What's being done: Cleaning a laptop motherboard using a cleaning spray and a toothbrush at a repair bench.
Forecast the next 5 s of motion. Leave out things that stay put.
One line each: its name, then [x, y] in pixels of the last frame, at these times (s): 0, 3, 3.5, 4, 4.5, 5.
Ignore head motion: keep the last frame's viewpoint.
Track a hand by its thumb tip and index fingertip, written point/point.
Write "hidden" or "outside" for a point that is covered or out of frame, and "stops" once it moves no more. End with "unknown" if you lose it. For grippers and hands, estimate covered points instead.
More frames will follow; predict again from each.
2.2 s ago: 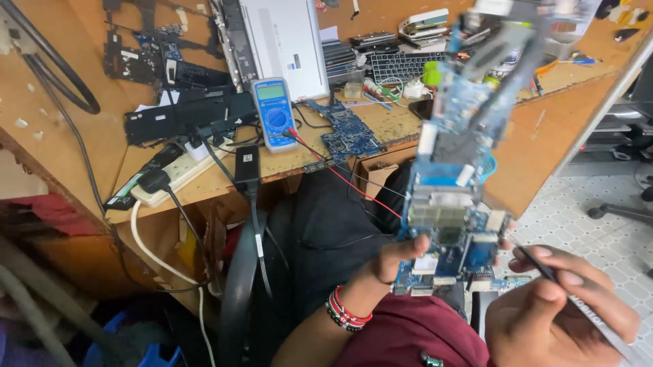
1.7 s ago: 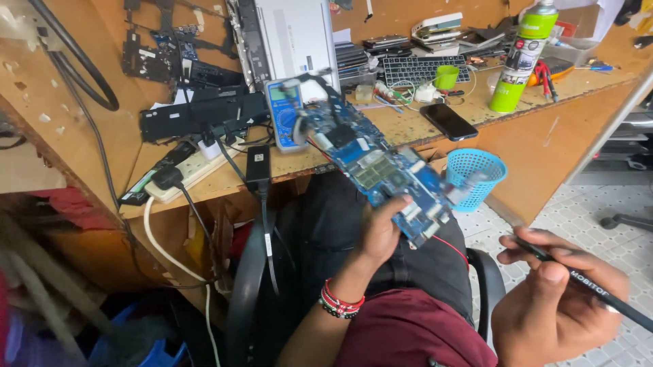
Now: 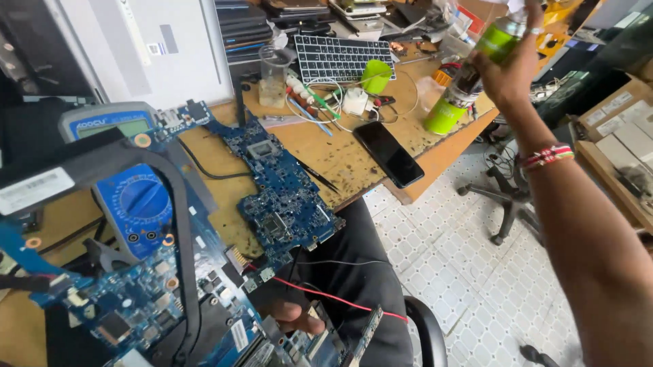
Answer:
green cleaning spray can: [472, 73] [457, 95] stops
green and white toothbrush: [320, 103] [322, 101] [388, 169] [420, 198] outside outside
right hand: [482, 59]/outside [331, 110]/[330, 102] [399, 179]/[390, 167] [441, 217]/[419, 206] outside outside

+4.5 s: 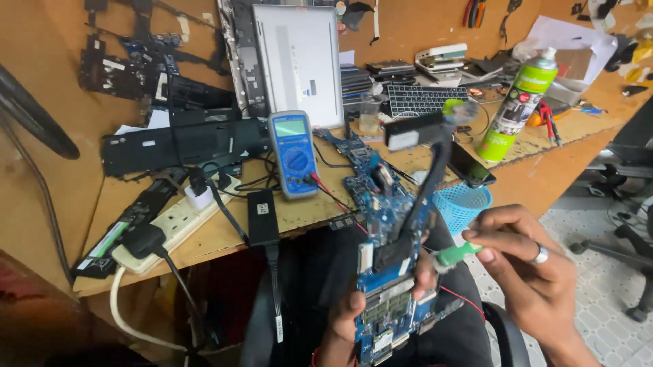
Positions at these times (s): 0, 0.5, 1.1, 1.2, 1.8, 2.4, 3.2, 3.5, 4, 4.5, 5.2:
blue laptop motherboard with black heat pipe: [396, 240] [405, 268] [424, 282] [425, 283] [429, 296] [431, 297] [444, 301] [447, 301] [447, 302] [455, 301] [457, 301]
green and white toothbrush: [471, 248] [448, 331] [435, 327] [435, 328] [456, 340] [451, 329] [461, 330] [465, 333] [452, 335] [457, 337] [469, 340]
left hand: [359, 293]/[418, 271] [358, 327]/[425, 280] [365, 350]/[433, 294] [367, 353]/[436, 311] [366, 354]/[425, 261] [370, 352]/[426, 267] [377, 353]/[452, 331] [378, 353]/[443, 341] [379, 354]/[450, 335] [379, 358]/[464, 326] [378, 358]/[465, 331]
right hand: [482, 251]/[471, 239] [466, 316]/[460, 313] [457, 322]/[450, 314] [456, 322]/[449, 315] [481, 333]/[470, 328] [477, 322]/[466, 324] [481, 323]/[489, 332] [483, 323]/[487, 325] [470, 321]/[468, 318] [475, 331]/[469, 328] [492, 329]/[488, 326]

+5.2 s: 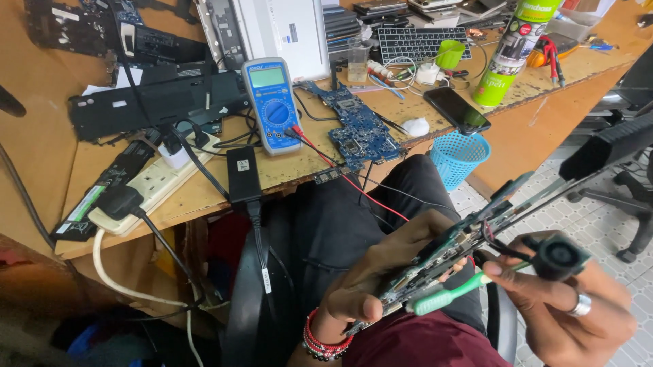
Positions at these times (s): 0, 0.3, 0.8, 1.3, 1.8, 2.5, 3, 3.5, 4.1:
blue laptop motherboard with black heat pipe: [457, 245] [467, 243] [469, 245] [447, 234] [384, 217] [343, 183] [351, 185] [397, 219] [399, 236]
green and white toothbrush: [469, 284] [465, 278] [454, 279] [440, 275] [423, 238] [442, 144] [454, 165] [420, 274] [412, 275]
left hand: [367, 308]/[465, 276] [376, 305]/[471, 276] [387, 301]/[480, 242] [377, 295]/[461, 249] [337, 269]/[380, 222] [306, 248]/[346, 181] [315, 243]/[366, 190] [310, 261]/[394, 195] [323, 299]/[412, 269]
right hand: [494, 273]/[490, 270] [496, 270]/[483, 272] [487, 266]/[474, 271] [478, 265]/[463, 264] [465, 232]/[441, 232] [461, 160]/[453, 146] [460, 183]/[452, 172] [432, 264]/[434, 260] [429, 263]/[428, 273]

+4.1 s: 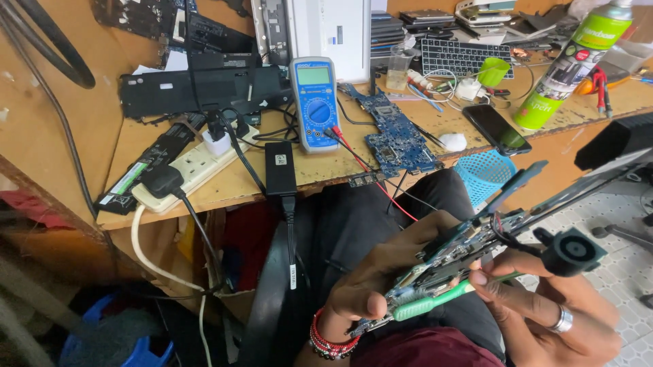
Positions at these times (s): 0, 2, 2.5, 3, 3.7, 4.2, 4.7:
blue laptop motherboard with black heat pipe: [459, 250] [449, 252] [387, 221] [390, 216] [413, 242] [421, 246] [431, 251]
green and white toothbrush: [454, 292] [467, 297] [502, 167] [490, 165] [450, 298] [449, 284] [445, 299]
left hand: [376, 304]/[465, 285] [372, 303]/[455, 271] [334, 269]/[366, 234] [335, 268]/[366, 228] [342, 295]/[420, 276] [343, 300]/[432, 268] [353, 305]/[440, 279]
right hand: [474, 281]/[472, 291] [495, 294]/[491, 288] [510, 181]/[510, 173] [493, 175]/[490, 171] [469, 293]/[472, 284] [467, 281]/[470, 276] [465, 285]/[469, 292]

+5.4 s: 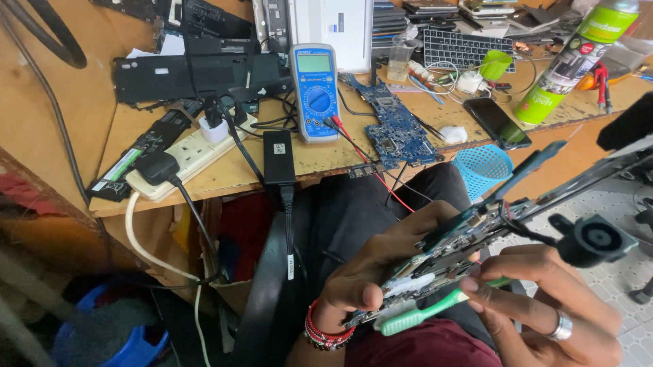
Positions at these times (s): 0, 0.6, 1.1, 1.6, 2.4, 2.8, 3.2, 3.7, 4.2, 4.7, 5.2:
blue laptop motherboard with black heat pipe: [454, 245] [440, 242] [432, 242] [433, 241] [453, 247] [448, 245] [442, 243] [444, 245] [442, 247] [445, 245] [384, 202]
green and white toothbrush: [447, 302] [476, 280] [488, 280] [489, 281] [446, 291] [464, 297] [470, 282] [475, 284] [482, 281] [453, 307] [517, 160]
left hand: [370, 293]/[470, 264] [360, 297]/[443, 216] [359, 294]/[437, 221] [362, 291]/[435, 248] [371, 299]/[457, 262] [370, 299]/[446, 212] [358, 290]/[441, 228] [367, 296]/[450, 268] [369, 305]/[444, 216] [372, 297]/[450, 223] [326, 253]/[356, 208]
right hand: [468, 292]/[461, 287] [498, 276]/[504, 273] [505, 277]/[514, 277] [507, 271]/[514, 283] [465, 281]/[472, 284] [477, 288]/[486, 293] [484, 276]/[496, 276] [491, 276]/[500, 278] [500, 276]/[514, 277] [472, 291]/[480, 302] [518, 176]/[524, 170]

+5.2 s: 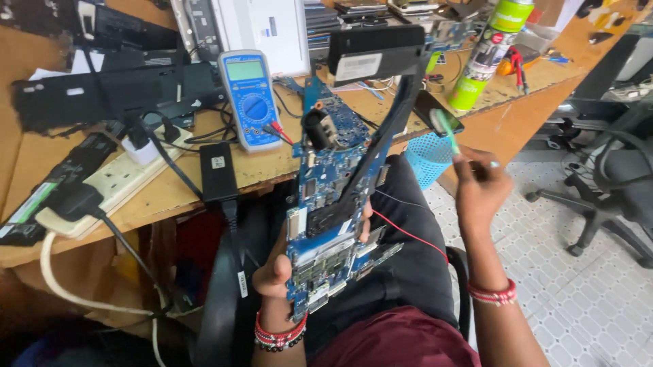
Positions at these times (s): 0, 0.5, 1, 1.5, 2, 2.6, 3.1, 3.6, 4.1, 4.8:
blue laptop motherboard with black heat pipe: [335, 199] [341, 198] [344, 184] [359, 192] [362, 193] [366, 196] [362, 195] [366, 194] [363, 194] [338, 185]
green and white toothbrush: [453, 143] [424, 141] [456, 165] [378, 246] [373, 252] [385, 244] [391, 242] [406, 234] [368, 261] [469, 168]
left hand: [282, 258]/[308, 208] [284, 252]/[297, 219] [293, 246]/[353, 193] [300, 257]/[327, 216] [302, 258]/[329, 217] [308, 259]/[337, 218] [303, 262]/[323, 215] [305, 260]/[327, 218] [303, 259]/[319, 215] [285, 255]/[312, 202]
right hand: [456, 157]/[460, 151] [428, 150]/[428, 149] [447, 184]/[454, 168] [398, 239]/[401, 239] [398, 243]/[397, 246] [407, 237]/[410, 240] [407, 237]/[411, 235] [419, 228]/[424, 225] [391, 251]/[393, 256] [467, 175]/[476, 169]

